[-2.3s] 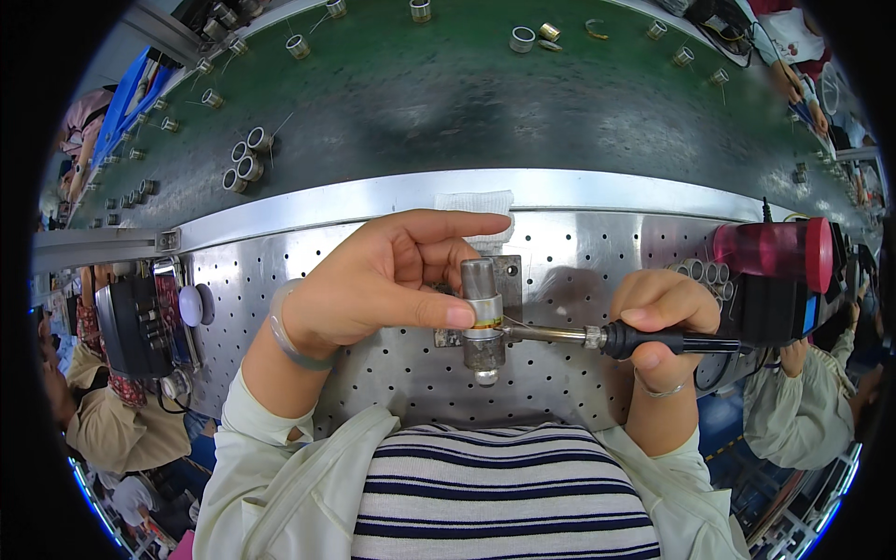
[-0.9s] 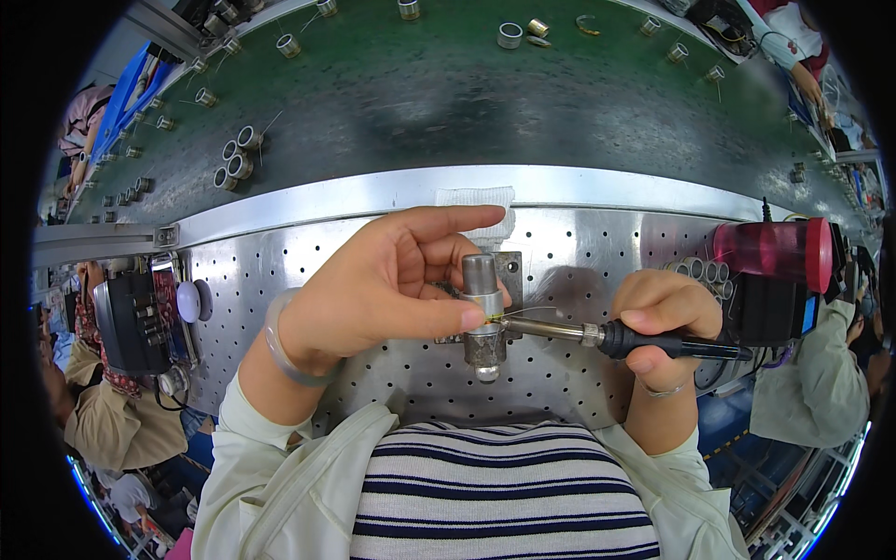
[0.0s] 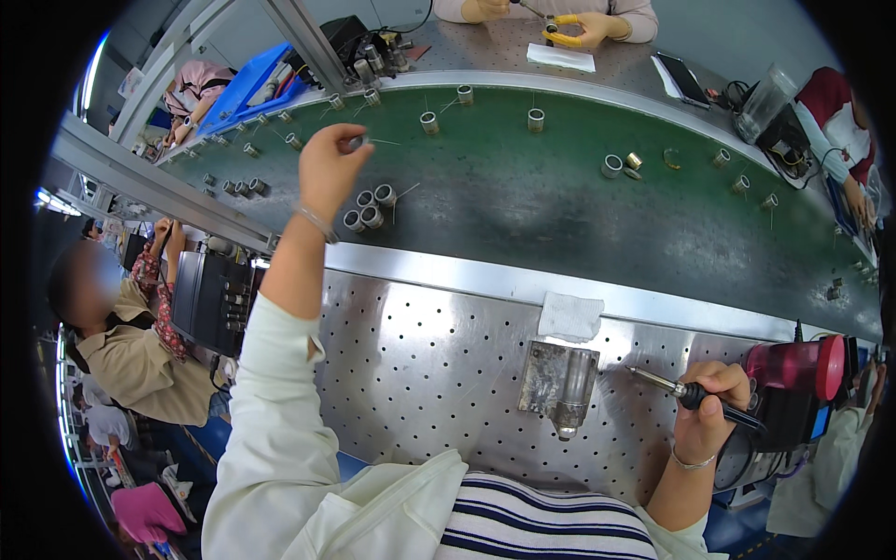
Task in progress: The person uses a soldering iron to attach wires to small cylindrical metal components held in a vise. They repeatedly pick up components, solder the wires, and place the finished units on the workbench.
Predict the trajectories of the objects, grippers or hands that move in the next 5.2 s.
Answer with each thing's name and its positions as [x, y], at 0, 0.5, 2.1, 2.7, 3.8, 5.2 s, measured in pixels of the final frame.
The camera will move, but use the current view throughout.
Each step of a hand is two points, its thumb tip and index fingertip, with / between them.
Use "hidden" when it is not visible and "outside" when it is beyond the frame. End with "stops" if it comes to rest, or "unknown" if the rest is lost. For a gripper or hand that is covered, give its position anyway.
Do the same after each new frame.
black-handled soldering iron: [694, 396] [690, 395] [666, 422] [666, 414] hidden [686, 412]
metal ring with wire leads: [356, 141] [330, 169] stops
metal ring with wire leads: [384, 196] [386, 193] [576, 385] [576, 382] [575, 382] [394, 153]
left hand: [370, 148]/[361, 132] [388, 202]/[379, 177] [570, 381]/[604, 349] [579, 386]/[602, 344] [568, 395]/[594, 337] [419, 172]/[414, 150]
right hand: [706, 405]/[706, 384] [702, 403]/[702, 384] [661, 432]/[675, 406] [662, 429]/[674, 401] unknown

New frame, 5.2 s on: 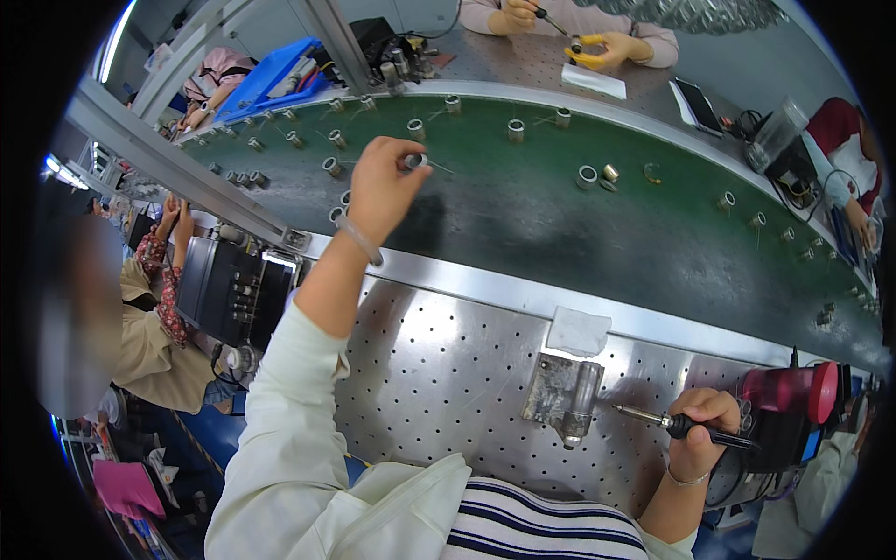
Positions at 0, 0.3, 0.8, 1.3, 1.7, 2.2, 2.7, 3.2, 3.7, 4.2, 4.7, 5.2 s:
black-handled soldering iron: [683, 427] [682, 421] [680, 423] [684, 424] [683, 425] [672, 430] [664, 432] stops
metal ring with wire leads: [413, 161] [381, 178] stops
metal ring with wire leads: [431, 234] [431, 234] [469, 252] [606, 356] [594, 382] [595, 395] [606, 392] [603, 392] [598, 391] [593, 393] [585, 394] [585, 394]
left hand: [435, 181]/[431, 158] [365, 176]/[357, 158] [439, 259]/[434, 258] [608, 350]/[585, 350] [601, 380]/[573, 364] [572, 401]/[603, 365] [575, 408]/[586, 392] [570, 411]/[577, 394] [573, 399]/[601, 372] [583, 406]/[615, 347] [567, 404]/[597, 343] [573, 405]/[603, 342]
right hand: [693, 432]/[694, 415] [690, 426]/[691, 408] [689, 427]/[693, 410] [693, 430]/[693, 410] [692, 433]/[694, 411] [675, 438]/[682, 416] [663, 442]/[673, 419] [655, 446]/[671, 420] [651, 448]/[668, 423] [655, 447]/[671, 424] stops

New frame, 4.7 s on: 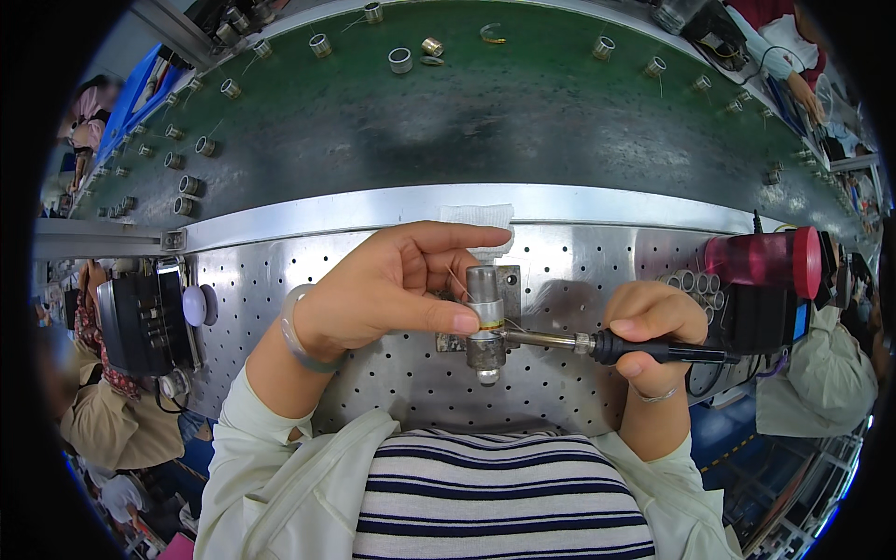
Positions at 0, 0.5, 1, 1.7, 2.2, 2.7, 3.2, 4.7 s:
black-handled soldering iron: [613, 347] [616, 340] [611, 341] [612, 342] [641, 332] [629, 323] [629, 325] [615, 347]
metal ring with wire leads: [486, 315] [485, 315] [483, 314] [484, 314] [358, 133] [225, 134] stops
metal ring with wire leads: [190, 185] [190, 185] [190, 185] [190, 185] [190, 185] [241, 175] [299, 169] [492, 315]
left hand: [470, 332]/[499, 241] [476, 332]/[504, 238] [480, 333]/[504, 237] [486, 328]/[505, 240] [381, 150]/[383, 109] [185, 176]/[177, 167] [283, 180]/[276, 177] [473, 340]/[469, 323]
right hand: [609, 363]/[622, 327] [613, 357]/[624, 321] [602, 361]/[616, 323] [603, 362]/[618, 324] [656, 347]/[655, 314] [643, 337]/[644, 307] [638, 331]/[642, 305] [606, 364]/[621, 329]

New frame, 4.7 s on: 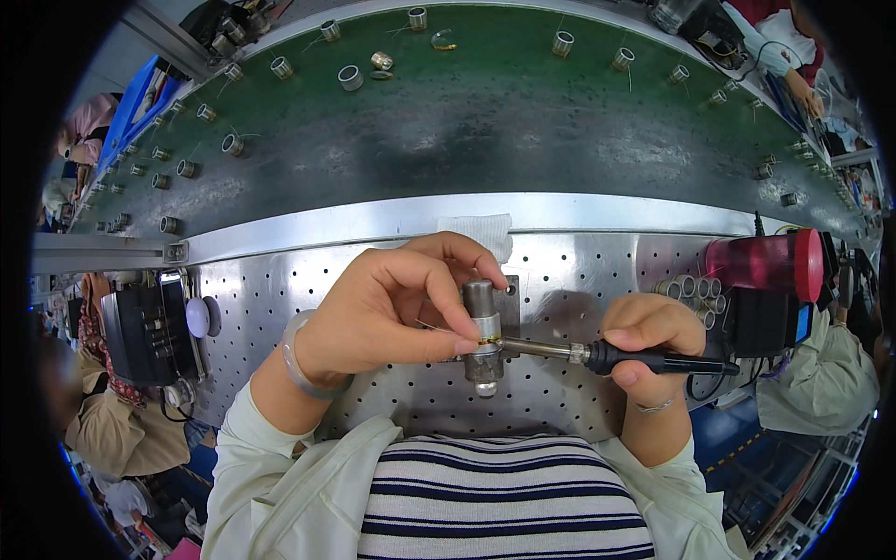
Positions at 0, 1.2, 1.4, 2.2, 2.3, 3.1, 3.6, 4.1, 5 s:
black-handled soldering iron: [610, 357] [610, 356] [610, 359] [611, 351] [611, 352] [610, 353] [614, 347] [610, 354] [631, 345]
metal ring with wire leads: [484, 329] [482, 328] [483, 327] [484, 326] [485, 327] [485, 326] [485, 325] [485, 325] [473, 257]
left hand: [469, 351]/[464, 335] [468, 340]/[499, 284] [477, 329]/[512, 254] [480, 343]/[513, 248] [480, 342]/[513, 247] [477, 338]/[507, 247] [475, 339]/[506, 246] [473, 342]/[507, 246] [456, 263]/[485, 188]
right hand: [601, 373]/[616, 339] [601, 371]/[616, 338] [599, 378]/[614, 343] [604, 372]/[617, 332] [604, 373]/[617, 334] [609, 371]/[618, 333] [611, 363]/[622, 329] [603, 372]/[617, 338] [646, 360]/[646, 323]

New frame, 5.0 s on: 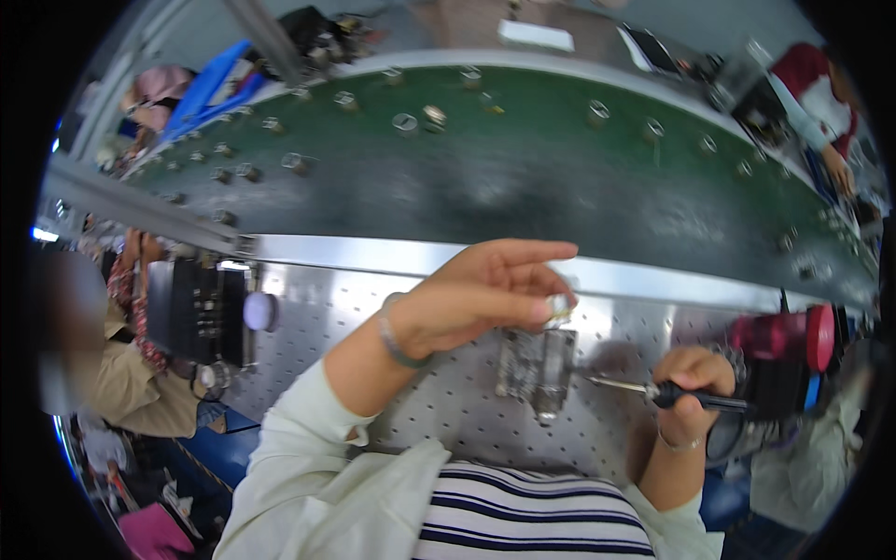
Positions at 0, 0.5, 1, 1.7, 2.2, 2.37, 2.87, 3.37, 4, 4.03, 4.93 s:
black-handled soldering iron: [668, 395] [666, 382] [666, 373] [660, 371] [655, 373] [634, 366] [647, 363] [635, 378] hidden hidden [652, 366]
metal ring with wire leads: [557, 307] [319, 157] stops
left hand: [541, 310]/[568, 250] [336, 160]/[323, 140] [424, 131]/[418, 112] [467, 128]/[462, 94] [417, 134]/[417, 133] [378, 156]/[379, 144] [445, 184]/[452, 163] [683, 244]/[704, 227] [762, 247]/[770, 243] [755, 246]/[763, 242] [390, 136]/[393, 117]
right hand: [679, 406]/[681, 379] [671, 390]/[678, 368] [672, 375]/[675, 361] [664, 373]/[666, 358] [658, 378]/[663, 364] [634, 371]/[642, 360] [641, 363]/[644, 352] [628, 358]/[643, 354] [623, 370]/[632, 354] [628, 366]/[638, 352] [633, 350]/[651, 342]

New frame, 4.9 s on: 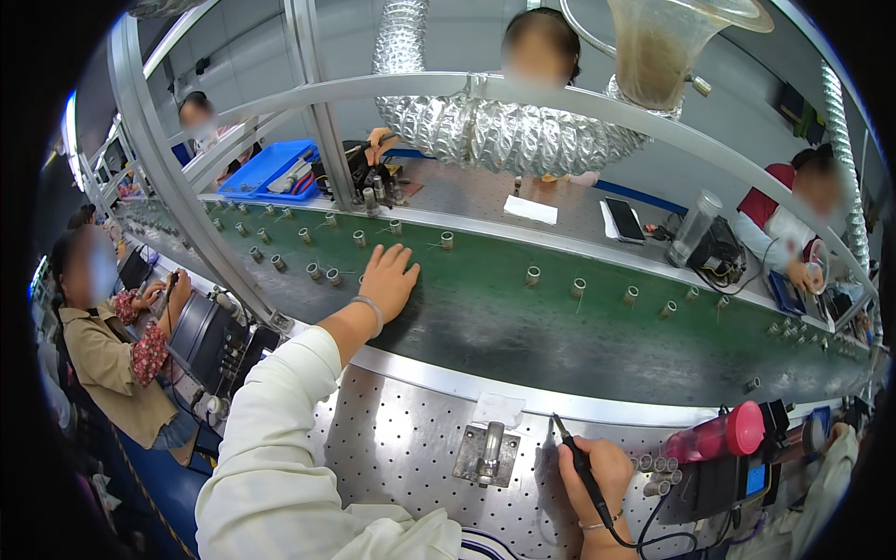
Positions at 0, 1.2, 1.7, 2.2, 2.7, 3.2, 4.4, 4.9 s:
black-handled soldering iron: [581, 463] hidden [559, 471] [592, 448] [594, 447] [590, 472] [572, 478] [573, 478]
metal ring with wire leads: [752, 384] hidden [685, 375] [508, 397] [494, 447] stops
left hand: [410, 278]/[414, 264] [736, 390]/[745, 385] [662, 367]/[667, 356] [494, 396]/[511, 383] [482, 441]/[519, 411] [481, 442]/[523, 414] [492, 451]/[517, 413] [493, 451]/[518, 412]
right hand: [566, 451]/[580, 445] [514, 458]/[518, 442] [553, 439]/[564, 440] [576, 436]/[587, 428] [583, 443]/[595, 432] [594, 476]/[600, 462] [564, 492]/[577, 467] [568, 490]/[577, 468]

